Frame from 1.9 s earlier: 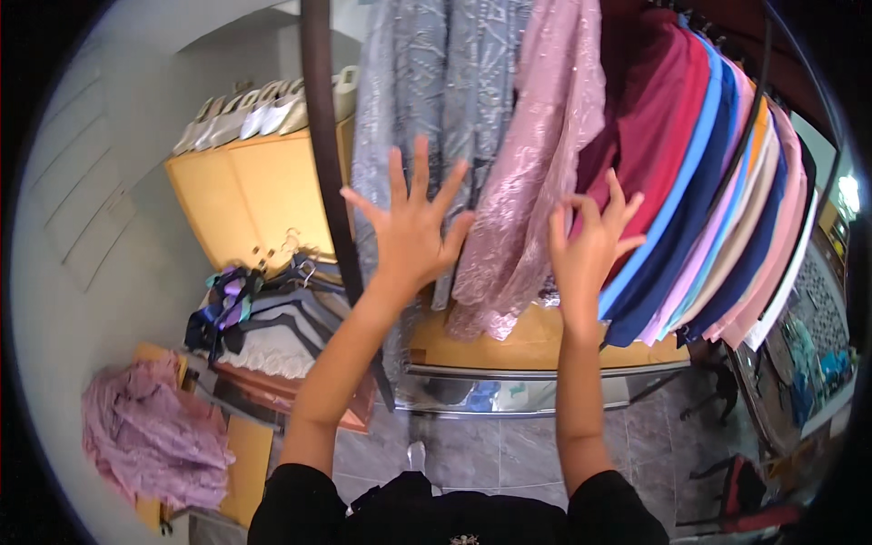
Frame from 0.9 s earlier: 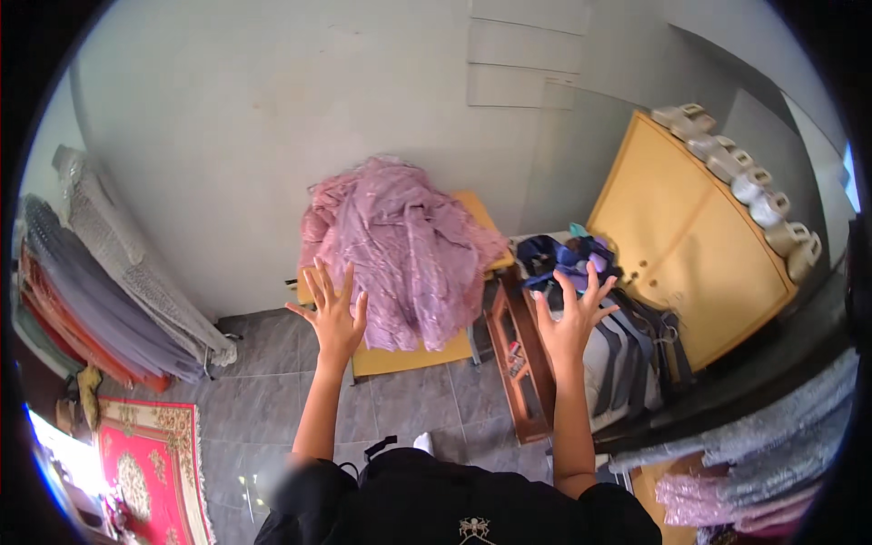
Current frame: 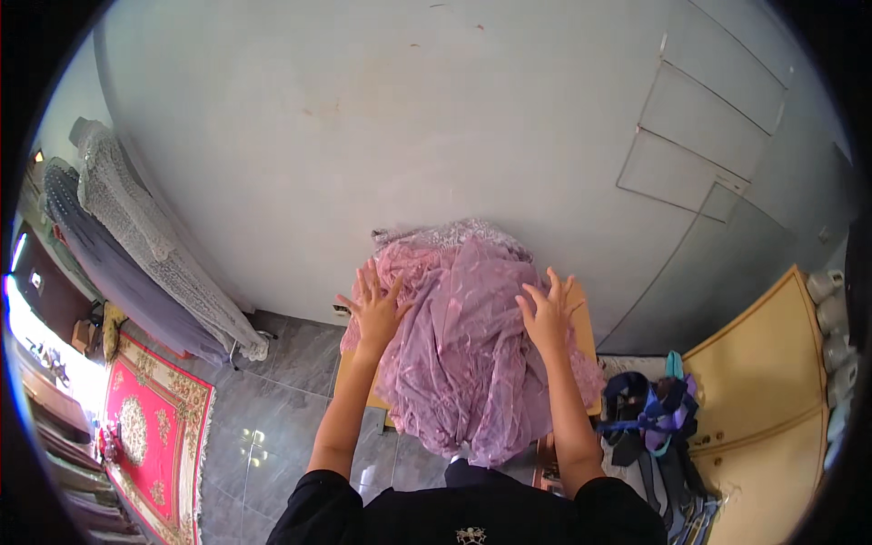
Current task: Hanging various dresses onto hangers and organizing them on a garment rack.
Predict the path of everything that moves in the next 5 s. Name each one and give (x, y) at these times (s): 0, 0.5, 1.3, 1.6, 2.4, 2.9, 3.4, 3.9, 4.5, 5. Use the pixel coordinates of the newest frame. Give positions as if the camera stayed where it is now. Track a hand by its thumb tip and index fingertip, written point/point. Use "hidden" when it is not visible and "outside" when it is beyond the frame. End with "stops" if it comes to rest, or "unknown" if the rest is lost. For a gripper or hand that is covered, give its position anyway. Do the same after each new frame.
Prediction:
lilac embroidered dress: (466, 347) (467, 353) (492, 344) (493, 349) (481, 376) (487, 379) (485, 384) (476, 381) (467, 374) (449, 376)
left hand: (411, 304)/(399, 275) (409, 293)/(416, 271) (466, 323)/(440, 295) (461, 331)/(443, 315) (401, 348)/(406, 340) (423, 359)/(423, 326) (433, 358)/(434, 349) (408, 353)/(407, 343) (361, 313)/(369, 301) (286, 262)/(286, 253)
right hand: (517, 299)/(524, 286) (496, 269)/(504, 263) (577, 269)/(581, 267) (578, 282)/(583, 279) (554, 361)/(559, 333) (601, 352)/(595, 334) (585, 367)/(587, 341) (569, 362)/(572, 350) (619, 346)/(615, 337) (676, 338)/(670, 328)

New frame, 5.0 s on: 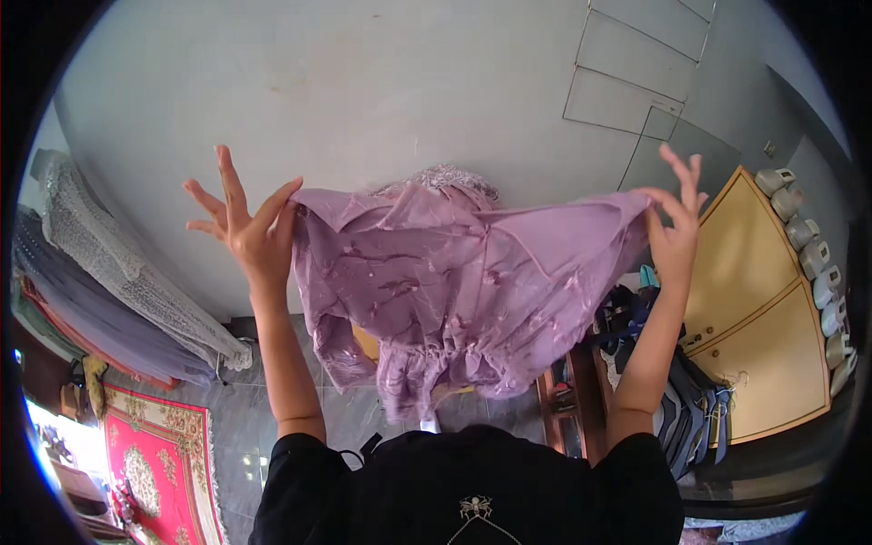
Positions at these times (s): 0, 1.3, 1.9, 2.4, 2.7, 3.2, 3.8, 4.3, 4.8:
lilac embroidered dress: (456, 293) (493, 272) (520, 265) (551, 285) (550, 311) (514, 353) (456, 292) (435, 268) (441, 268)
left hand: (295, 197)/(299, 181) (423, 283)/(406, 233) (472, 277)/(475, 258) (500, 290)/(505, 285) (498, 320)/(503, 316) (379, 319)/(373, 310) (325, 178)/(310, 166) (362, 200)/(352, 191) (425, 203)/(425, 193)
right hand: (646, 204)/(639, 195) (589, 126)/(582, 120) (629, 136)/(626, 129) (665, 157)/(662, 152) (671, 172)/(670, 163) (708, 280)/(705, 263) (640, 187)/(640, 182) (481, 193)/(484, 187) (433, 209)/(437, 200)

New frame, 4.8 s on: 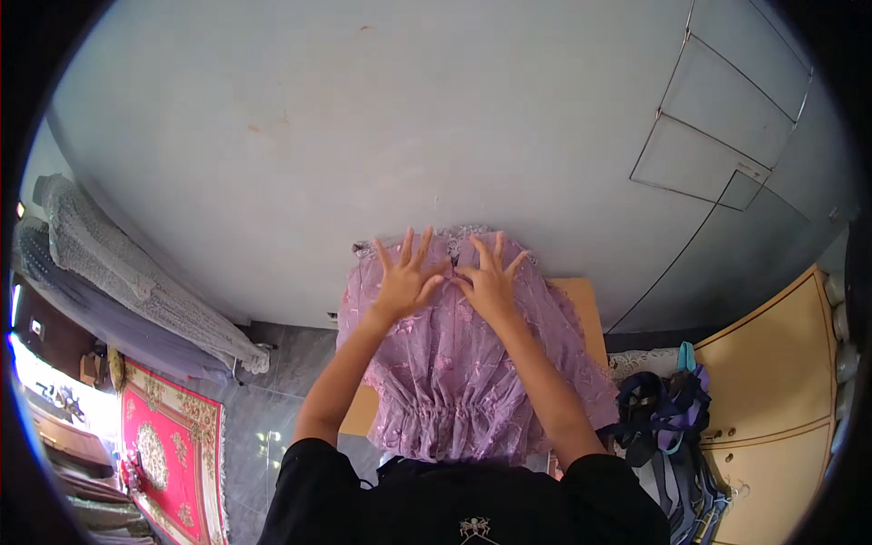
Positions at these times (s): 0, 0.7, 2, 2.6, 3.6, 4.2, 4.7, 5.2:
right hand: (452, 282)/(458, 270) (461, 274)/(465, 270) (458, 267)/(464, 265) (467, 279)/(471, 278) (464, 272)/(468, 274) stops

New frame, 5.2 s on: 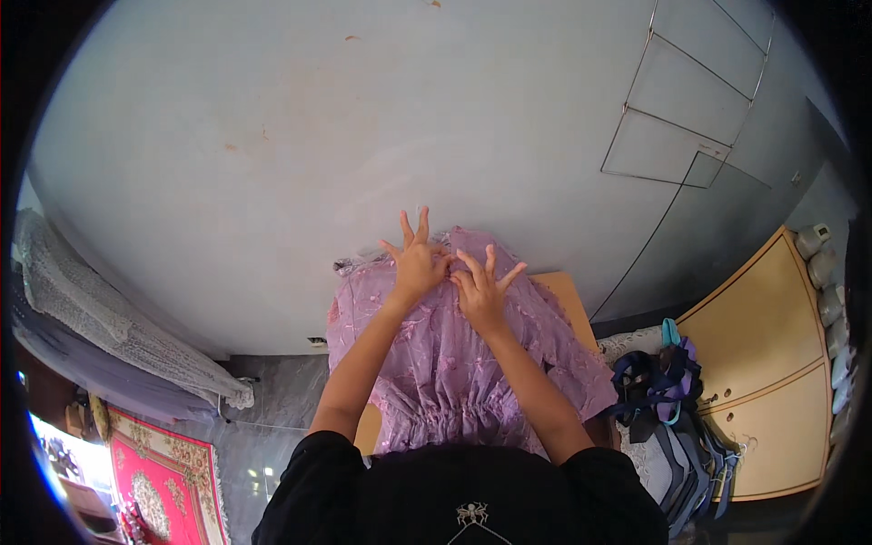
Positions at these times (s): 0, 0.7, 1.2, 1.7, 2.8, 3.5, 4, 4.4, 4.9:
lilac embroidered dress: (447, 357) (445, 358) (445, 357) (444, 362) (441, 367) (465, 350) stops
left hand: (447, 261)/(444, 258) (449, 261)/(446, 257) (448, 282)/(444, 275) (444, 271)/(437, 266) (418, 280)/(409, 276) (395, 340)/(388, 325) (482, 367)/(486, 337) (568, 404)/(589, 377) (644, 447)/(669, 436)
right hand: (454, 277)/(458, 278) (457, 288)/(462, 288) (460, 285)/(465, 290) (456, 295)/(460, 297) (460, 333)/(459, 333) (506, 332)/(498, 319) (564, 390)/(573, 369) (622, 434)/(638, 418) (654, 501)/(672, 491)

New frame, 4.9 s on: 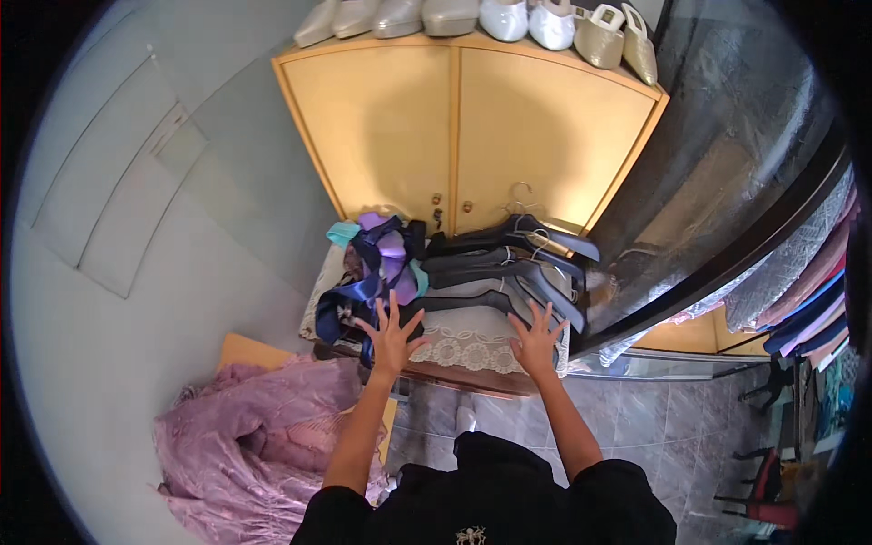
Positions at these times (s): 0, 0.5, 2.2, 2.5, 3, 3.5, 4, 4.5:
lilac embroidered dress: (238, 450) (238, 450) (238, 450) (238, 450) (254, 475) (260, 469) (258, 475) (250, 480)
black plastic hanger: (490, 298) (490, 298) (276, 359) (187, 407) (149, 366) (155, 371) (168, 396) (162, 414)
left hand: (424, 340)/(423, 310) (470, 293)/(469, 262) (265, 445)/(241, 440) (190, 484)/(167, 482) (166, 468)/(155, 477) (167, 470)/(169, 482) (163, 480)/(173, 495) (158, 490)/(156, 493)
right hand: (511, 341)/(510, 317) (545, 308)/(551, 288) (302, 367)/(296, 346) (199, 415)/(195, 400) (154, 376)/(157, 365) (158, 378)/(163, 368) (168, 399)/(177, 392) (165, 421)/(173, 410)

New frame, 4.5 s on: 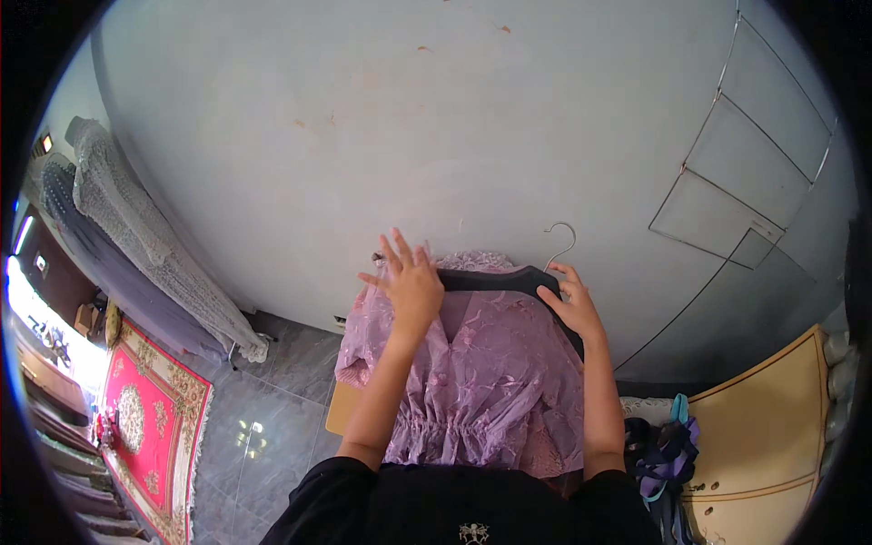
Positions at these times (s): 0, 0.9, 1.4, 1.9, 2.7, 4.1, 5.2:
lilac embroidered dress: (461, 375) (453, 373) (443, 365) (444, 367) (450, 366) (457, 372) (456, 376)
black plastic hanger: (531, 278) (441, 261) (456, 259) (436, 266) (418, 257) (421, 250) (421, 249)
left hand: (429, 263)/(418, 253) (444, 290)/(430, 262) (397, 279)/(390, 262) (393, 282)/(394, 272) (383, 278)/(383, 267) (397, 270)/(384, 267) (399, 269)/(390, 264)
right hand: (536, 292)/(543, 296) (444, 275)/(454, 270) (454, 270)/(467, 270) (438, 277)/(448, 272) (524, 287)/(527, 283) (580, 322)/(578, 316) (582, 327)/(582, 327)

